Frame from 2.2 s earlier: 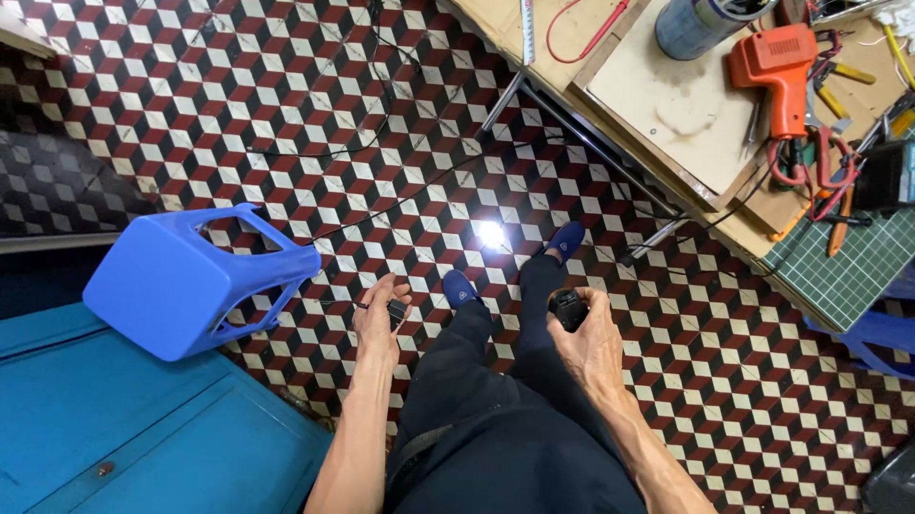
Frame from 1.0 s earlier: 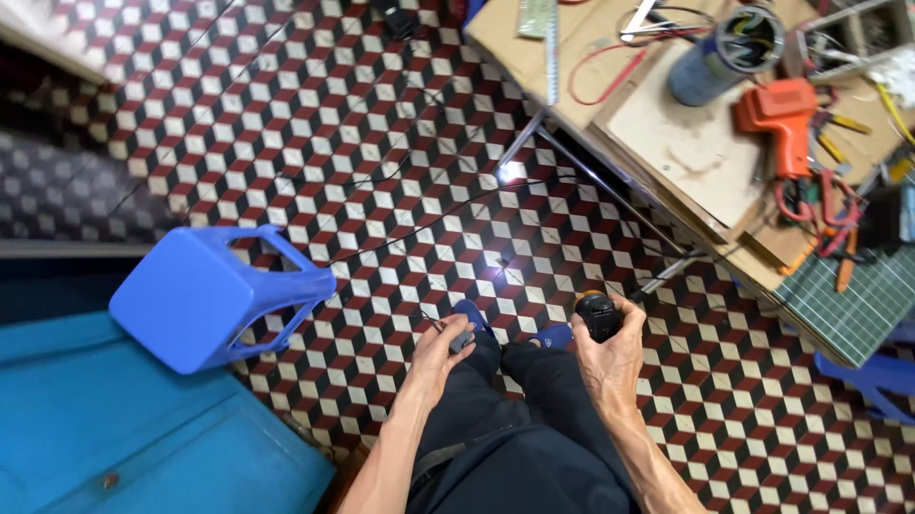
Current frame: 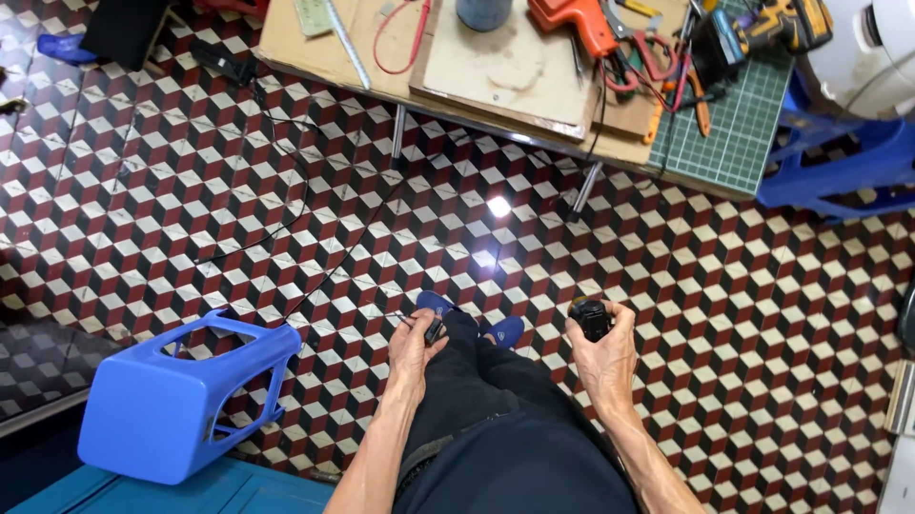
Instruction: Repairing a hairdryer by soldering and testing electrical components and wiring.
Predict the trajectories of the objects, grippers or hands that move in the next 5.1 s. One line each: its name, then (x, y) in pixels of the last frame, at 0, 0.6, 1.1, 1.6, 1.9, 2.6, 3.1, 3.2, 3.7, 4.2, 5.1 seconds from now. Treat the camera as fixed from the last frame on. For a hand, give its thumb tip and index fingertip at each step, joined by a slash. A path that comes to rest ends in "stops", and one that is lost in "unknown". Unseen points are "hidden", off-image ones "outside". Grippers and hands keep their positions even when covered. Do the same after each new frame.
small black capacitor with wire leads: (433, 330) (452, 332) (478, 265) (473, 85) (461, 1) outside outside outside hidden hidden hidden
black and gold headlamp: (589, 317) (620, 340) (633, 266) (634, 57) (642, 2) outside outside stops
red-handled scissors: (632, 50) (632, 50) (632, 50) (632, 50) (632, 50) (632, 50) (612, 62) (626, 58) outside hidden hidden
left hand: (428, 313)/(432, 314) (450, 312)/(453, 317) (473, 246)/(476, 245) (474, 55)/(479, 68) outside outside outside outside unknown
right hand: (567, 319)/(604, 307) (598, 342)/(632, 329) (614, 265)/(651, 250) (643, 51)/(653, 57) outside/(662, 4) outside (615, 93)/(634, 65) (623, 87)/(641, 62) outside unknown

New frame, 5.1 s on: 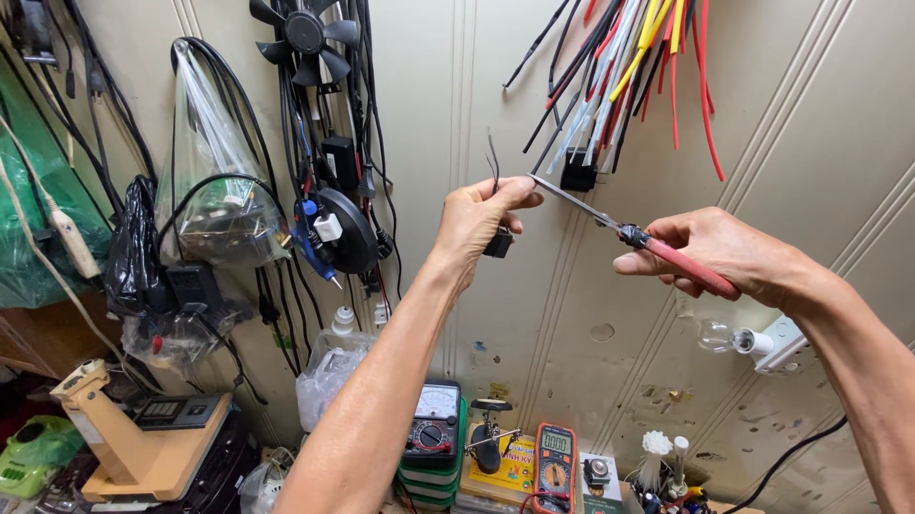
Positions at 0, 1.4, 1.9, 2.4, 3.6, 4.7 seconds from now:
small black capacitor with wire leads: (497, 243) outside outside outside hidden hidden
red-handled scissors: (636, 237) outside outside hidden hidden hidden
short black heat-shrink tube: (532, 177) hidden hidden outside outside outside
left hand: (528, 181)/(533, 191) outside outside outside outside outside
right hand: (613, 264)/(655, 275) outside outside outside outside outside

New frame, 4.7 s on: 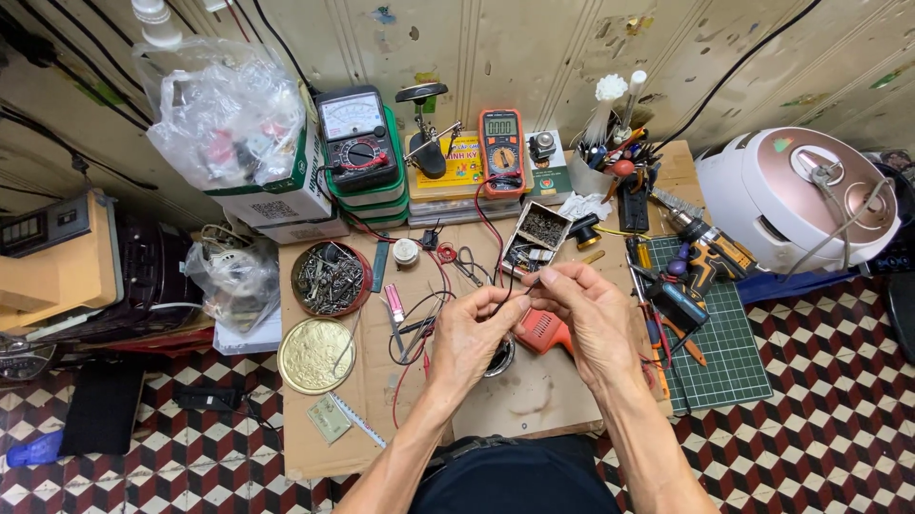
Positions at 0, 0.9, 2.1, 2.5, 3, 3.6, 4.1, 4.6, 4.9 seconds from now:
small black capacitor with wire leads: hidden (496, 315) (512, 311) (513, 310) (509, 315) (516, 319) (523, 320) (530, 318) (532, 319)
short black heat-shrink tube: (532, 286) (537, 291) (560, 295) (558, 294) (544, 296) (558, 298) stops
left hand: (524, 302)/(525, 303) (518, 312)/(504, 301) (538, 308)/(533, 292) (539, 306)/(534, 290) (551, 310)/(544, 285) (554, 310)/(551, 294) (550, 316)/(546, 299) stops
right hand: (552, 275)/(544, 273) (556, 286)/(556, 287) (570, 299)/(558, 290) (585, 288)/(571, 286) (575, 297)/(564, 287) (584, 293)/(574, 297) (591, 289)/(584, 297) (587, 297)/(578, 294) (586, 300)/(575, 298)

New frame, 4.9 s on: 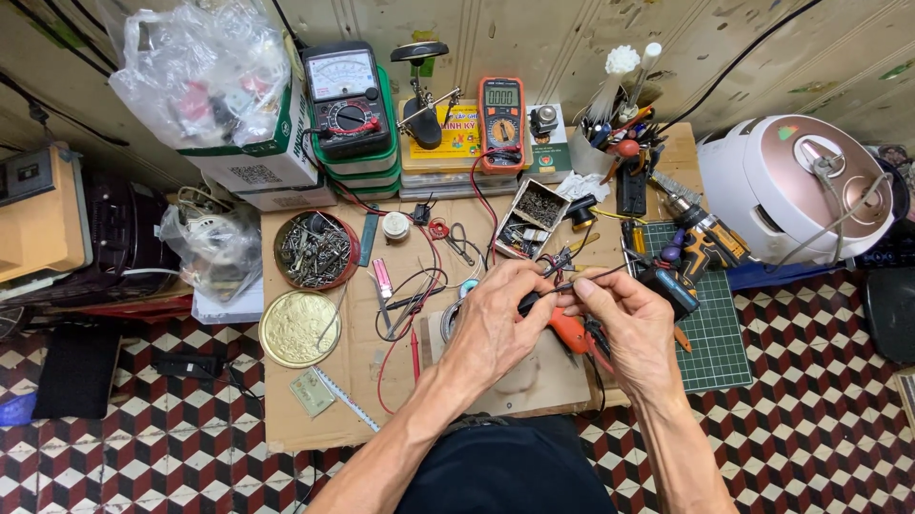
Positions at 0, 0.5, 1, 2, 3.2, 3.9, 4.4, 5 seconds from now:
small black capacitor with wire leads: (529, 303) (533, 299) (542, 305) (562, 319) hidden (565, 335) (536, 316) (547, 316)
short black heat-shrink tube: (562, 287) (571, 282) hidden hidden hidden (589, 293) (586, 289) (589, 298)
left hand: (549, 298)/(545, 286) (552, 296)/(544, 288) (566, 299)/(566, 284) (571, 307)/(570, 290) (570, 301)/(565, 290) (579, 312)/(570, 301) (576, 314)/(574, 296) (581, 316)/(578, 305)
right hand: (586, 285)/(573, 283) (601, 272)/(586, 276) (582, 284)/(578, 288) (594, 285)/(588, 291) (590, 282)/(591, 291) (608, 280)/(597, 289) (616, 267)/(600, 265) (603, 287)/(586, 289)

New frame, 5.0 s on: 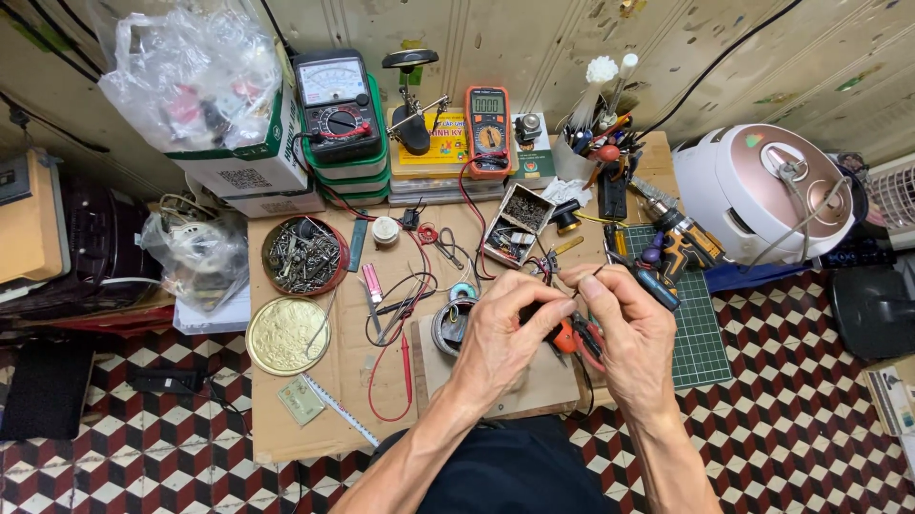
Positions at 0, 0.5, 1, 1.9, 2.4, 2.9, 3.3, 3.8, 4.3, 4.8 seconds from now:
small black capacitor with wire leads: (535, 314) (560, 336) (542, 350) (344, 480) outside outside outside outside outside outside
short black heat-shrink tube: (575, 296) (596, 310) hidden hidden hidden hidden hidden hidden outside outside
pink-red lighter: (372, 281) (372, 281) (372, 281) (352, 305) hidden hidden hidden outside outside outside
left hand: (567, 313)/(564, 304) (586, 328)/(579, 315) (541, 336)/(536, 317) (292, 481)/(309, 452) outside outside outside outside unknown
right hand: (588, 284)/(572, 287) (617, 296)/(604, 295) (550, 312)/(545, 307) (363, 306)/(340, 293) (385, 293)/(356, 291) (257, 483)/(237, 488) outside outside outside outside

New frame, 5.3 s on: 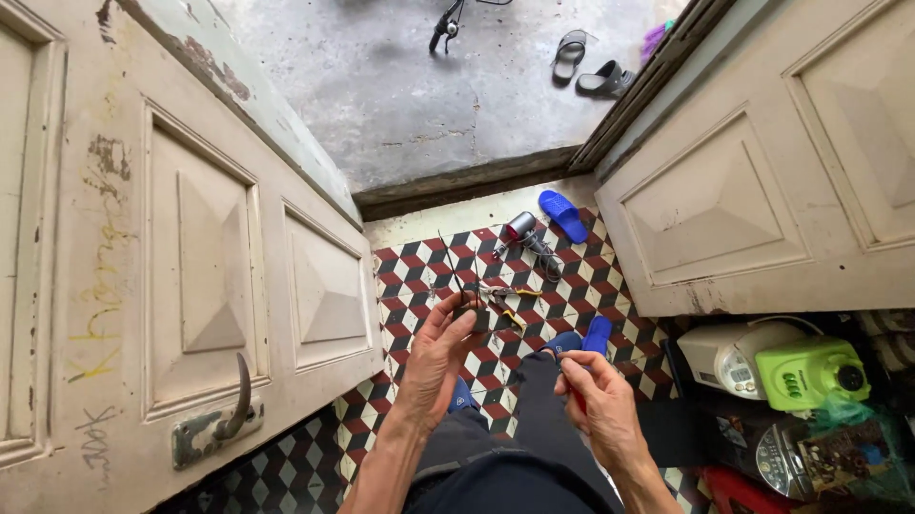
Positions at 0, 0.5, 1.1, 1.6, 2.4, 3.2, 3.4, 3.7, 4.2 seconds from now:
small black capacitor with wire leads: (473, 318) (498, 286) (493, 287) (493, 286) (498, 292) (502, 296) (504, 297) (503, 298) (496, 296)
short black heat-shrink tube: (476, 288) (513, 265) (512, 269) (512, 269) hidden hidden hidden hidden hidden
pink-red lighter: (573, 391) (562, 312) (539, 287) (536, 284) (540, 291) (544, 312) (543, 309) (535, 306) (534, 305)
left hand: (465, 316)/(468, 298) (517, 300)/(486, 267) (515, 301)/(481, 265) (517, 305)/(483, 268) (508, 306)/(482, 279) (512, 308)/(493, 286) (513, 308)/(497, 291) (514, 306)/(498, 291) (507, 306)/(490, 288)
right hand: (571, 361)/(559, 359) (564, 286)/(546, 282) (545, 261)/(530, 276) (544, 258)/(536, 274) (548, 263)/(537, 278) (543, 287)/(533, 314) (545, 288)/(533, 313) (543, 283)/(533, 299) (541, 281)/(532, 302)

